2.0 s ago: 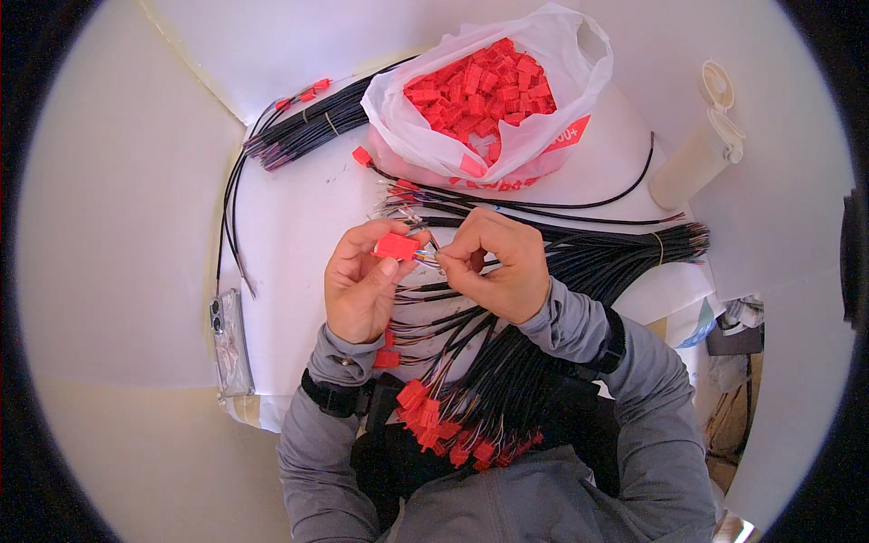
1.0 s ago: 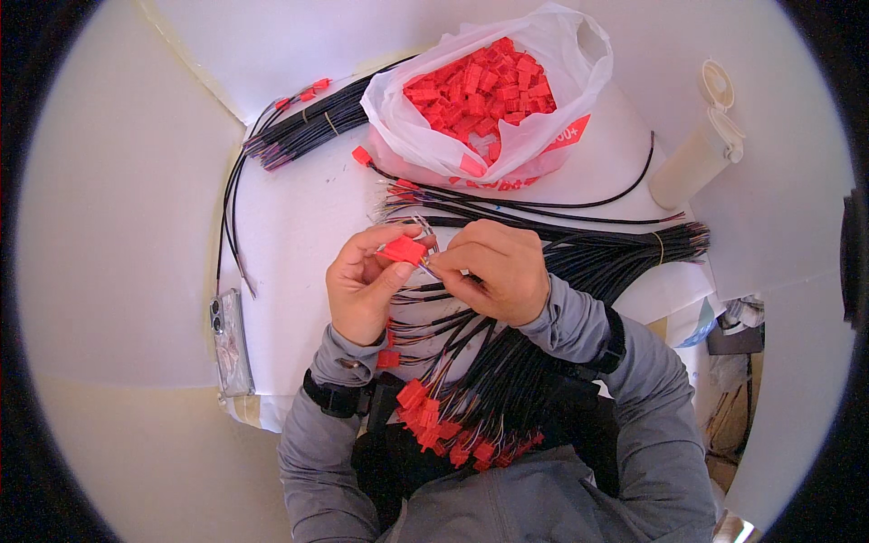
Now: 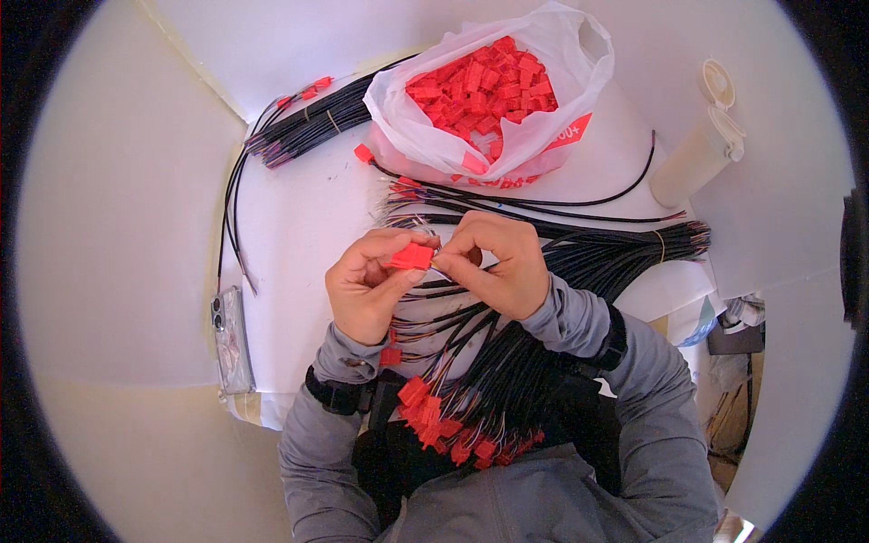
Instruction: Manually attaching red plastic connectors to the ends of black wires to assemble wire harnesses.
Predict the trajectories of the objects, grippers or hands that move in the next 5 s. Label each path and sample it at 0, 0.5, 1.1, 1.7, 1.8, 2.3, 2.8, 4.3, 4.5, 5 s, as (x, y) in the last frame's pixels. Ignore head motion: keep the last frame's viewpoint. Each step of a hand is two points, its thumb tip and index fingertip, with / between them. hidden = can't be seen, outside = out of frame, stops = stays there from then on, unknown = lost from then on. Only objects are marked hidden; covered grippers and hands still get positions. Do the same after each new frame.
red plastic connector: (413, 257) (407, 251) (404, 250) (398, 249) (398, 248) (393, 239) (396, 241) (402, 251) stops
black multi-wire cable: (478, 271) (477, 270) (454, 271) (454, 272) (454, 271) (476, 263) (476, 264) (468, 279) (469, 278) (478, 276)
left hand: (418, 270)/(409, 240) (407, 265)/(402, 230) (403, 265)/(397, 228) (393, 259)/(393, 229) (392, 256)/(394, 225) (381, 246)/(385, 216) (386, 248)/(390, 219) (393, 261)/(395, 230) (392, 263)/(395, 232) unknown

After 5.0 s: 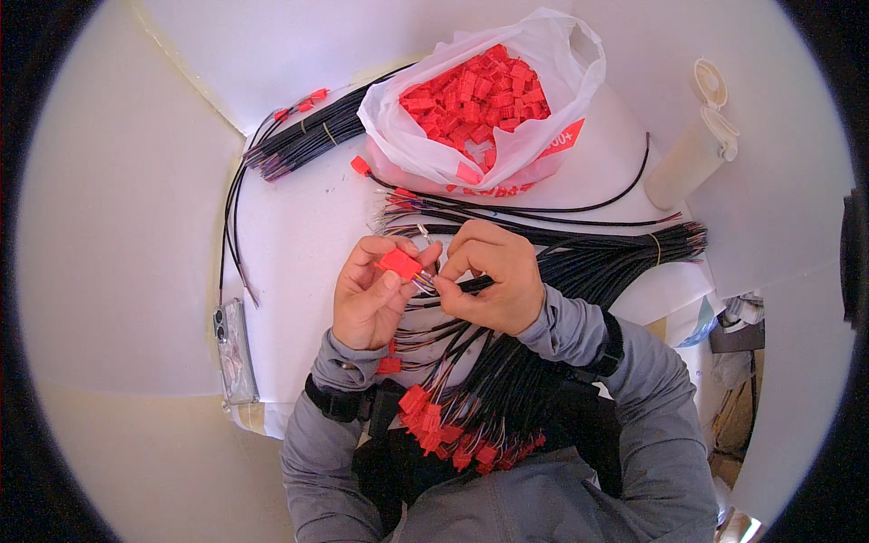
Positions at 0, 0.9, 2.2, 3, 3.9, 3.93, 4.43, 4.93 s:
black multi-wire cable: (474, 285) (472, 286) (470, 283) (448, 290) (455, 297) (455, 297) (447, 293) (441, 298)
right hand: (445, 284)/(455, 275) (444, 281)/(456, 275) (441, 282)/(449, 276) (432, 272)/(439, 271) (432, 269)/(434, 270) (430, 270)/(433, 272) (439, 280)/(444, 286) (436, 290)/(441, 295)

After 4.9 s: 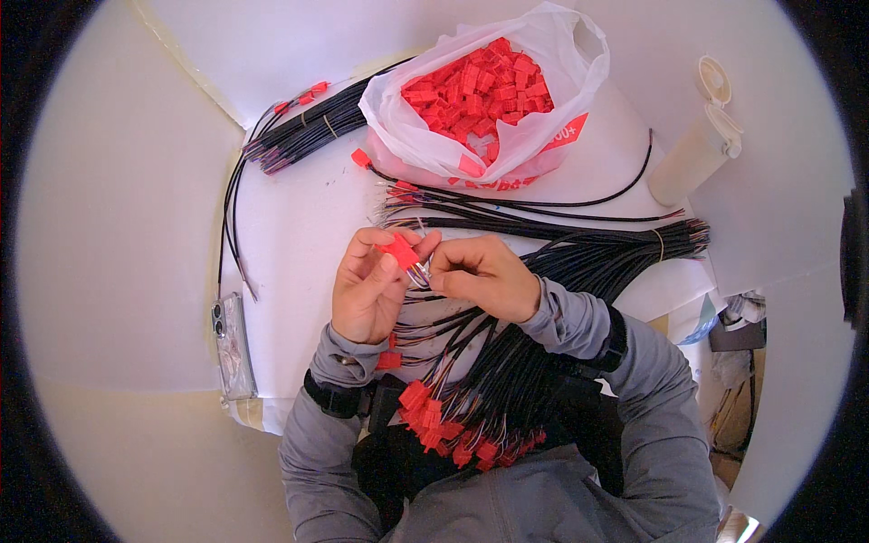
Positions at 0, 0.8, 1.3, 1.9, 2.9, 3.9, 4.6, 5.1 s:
black multi-wire cable: (443, 292) (473, 278) (442, 291) (473, 282) (455, 292) (444, 293) (452, 292) (455, 290)
left hand: (386, 259)/(389, 234) (399, 262)/(394, 240) (399, 264)/(396, 241) (396, 264)/(392, 240) (398, 273)/(394, 245) (402, 267)/(401, 237) (408, 268)/(401, 243) (411, 271)/(404, 244)
right hand: (437, 284)/(443, 289) (442, 271)/(449, 262) (447, 271)/(449, 269) (443, 279)/(447, 266) (432, 265)/(436, 269) (436, 278)/(441, 286) (436, 268)/(439, 277) (436, 267)/(441, 270)

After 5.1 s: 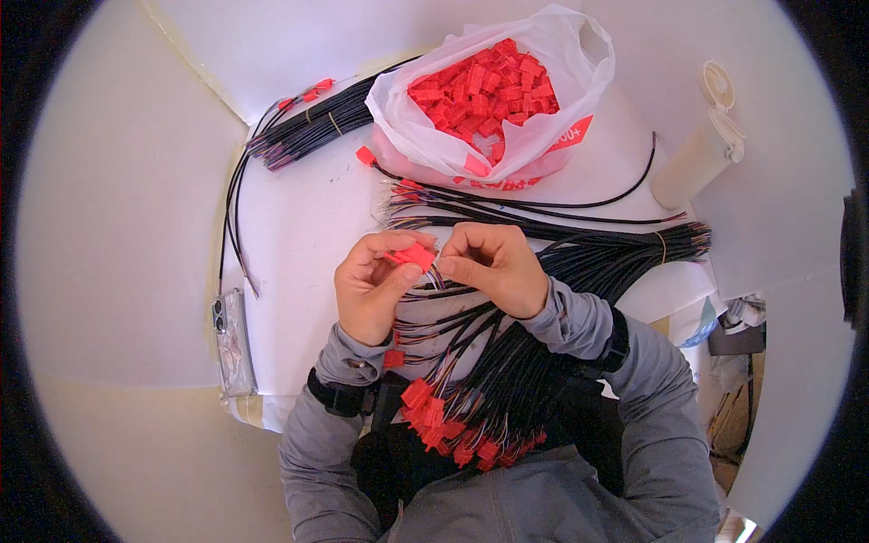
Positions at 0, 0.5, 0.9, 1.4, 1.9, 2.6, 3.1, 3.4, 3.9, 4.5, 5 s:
red plastic connector: (415, 257) (415, 257) (402, 249) (412, 256) (410, 257) (402, 258) (402, 262) (404, 262) (406, 262) (369, 272) (383, 293)
black multi-wire cable: (459, 289) (458, 290) (449, 286) (457, 290) (457, 291) (479, 277) (476, 280) (479, 280) (476, 280) (459, 285) (460, 322)
left hand: (415, 269)/(409, 242) (412, 266)/(407, 241) (396, 255)/(391, 230) (410, 264)/(402, 237) (415, 268)/(403, 238) (408, 266)/(394, 241) (412, 273)/(396, 245) unknown
right hand: (440, 266)/(445, 269) (439, 268)/(445, 276) (445, 275)/(450, 281) (441, 272)/(447, 276) (439, 273)/(445, 281) (452, 268)/(456, 258) (451, 267)/(453, 261) (448, 271)/(450, 262) (452, 275)/(457, 267) (459, 240)/(469, 248) (440, 281)/(463, 286)

